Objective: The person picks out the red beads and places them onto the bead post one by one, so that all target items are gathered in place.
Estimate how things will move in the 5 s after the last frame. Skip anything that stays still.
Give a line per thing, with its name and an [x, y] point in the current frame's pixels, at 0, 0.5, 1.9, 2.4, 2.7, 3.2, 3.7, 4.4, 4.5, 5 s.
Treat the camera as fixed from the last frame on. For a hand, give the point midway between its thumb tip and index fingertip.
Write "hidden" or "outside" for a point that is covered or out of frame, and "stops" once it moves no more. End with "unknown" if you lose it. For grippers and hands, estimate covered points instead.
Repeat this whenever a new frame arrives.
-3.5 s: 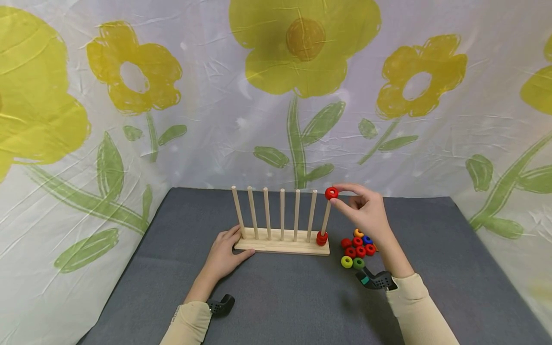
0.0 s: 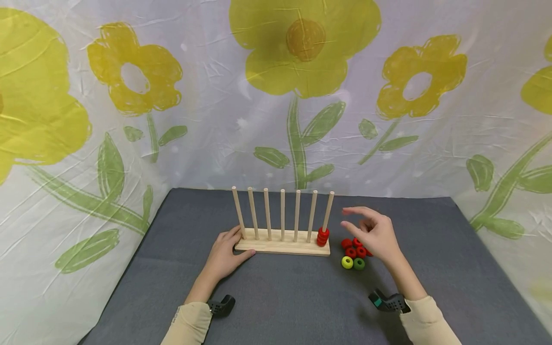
right hand: [334, 217] [342, 226] [361, 240] [358, 243] [359, 243] [360, 244] [365, 244] [365, 246] stops

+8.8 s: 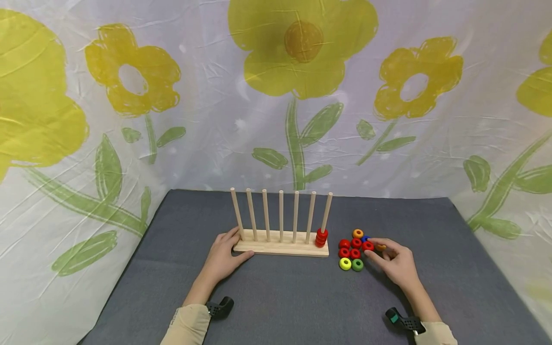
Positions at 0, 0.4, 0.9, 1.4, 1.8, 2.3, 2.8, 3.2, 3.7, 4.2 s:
red wooden bead: [368, 245] [369, 242] [370, 240] [370, 239] [371, 237] [371, 235] [371, 234] [368, 234] stops
right hand: [359, 245] [359, 242] [360, 240] [361, 238] [362, 237] [362, 235] [361, 234] [358, 235] stops

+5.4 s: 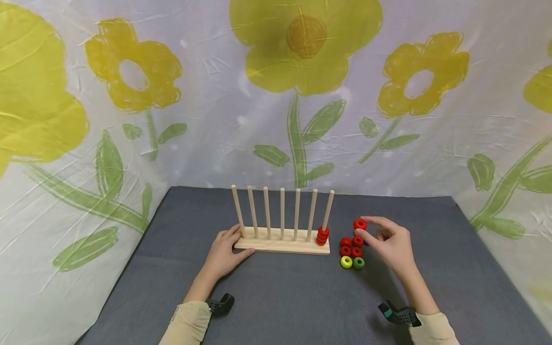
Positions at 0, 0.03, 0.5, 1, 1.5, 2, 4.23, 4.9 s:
red wooden bead: [360, 224] [360, 224] [357, 221] [354, 219] [352, 216] [352, 212] [349, 203] [348, 199]
right hand: [350, 224] [350, 224] [348, 222] [345, 218] [344, 215] [343, 213] [340, 203] [340, 201]

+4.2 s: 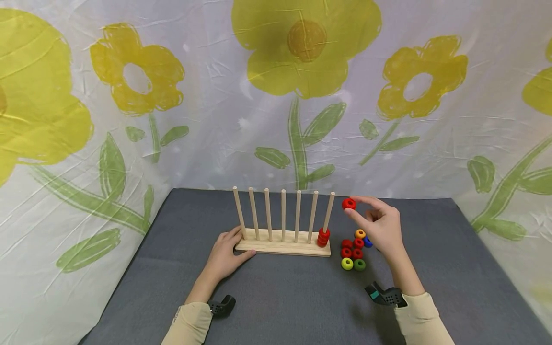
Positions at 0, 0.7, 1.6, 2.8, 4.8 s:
red wooden bead: [349, 204] [349, 200] [350, 196] [344, 191] [333, 192]
right hand: [341, 205] [340, 202] [342, 197] [337, 193] [325, 193]

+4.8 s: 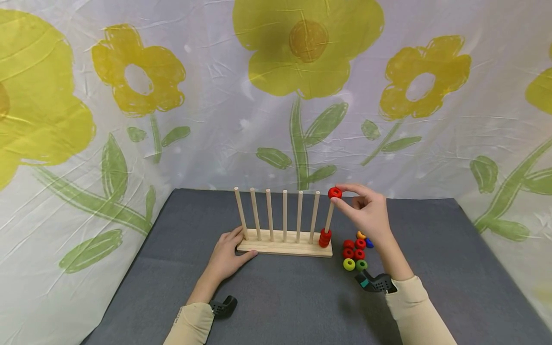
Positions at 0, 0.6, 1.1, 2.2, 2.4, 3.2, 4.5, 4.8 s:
red wooden bead: [335, 193] [334, 195] [334, 196] [326, 228] stops
right hand: [327, 193] [326, 196] [325, 196] [330, 204] [332, 207] [341, 222] [349, 241] [347, 244]

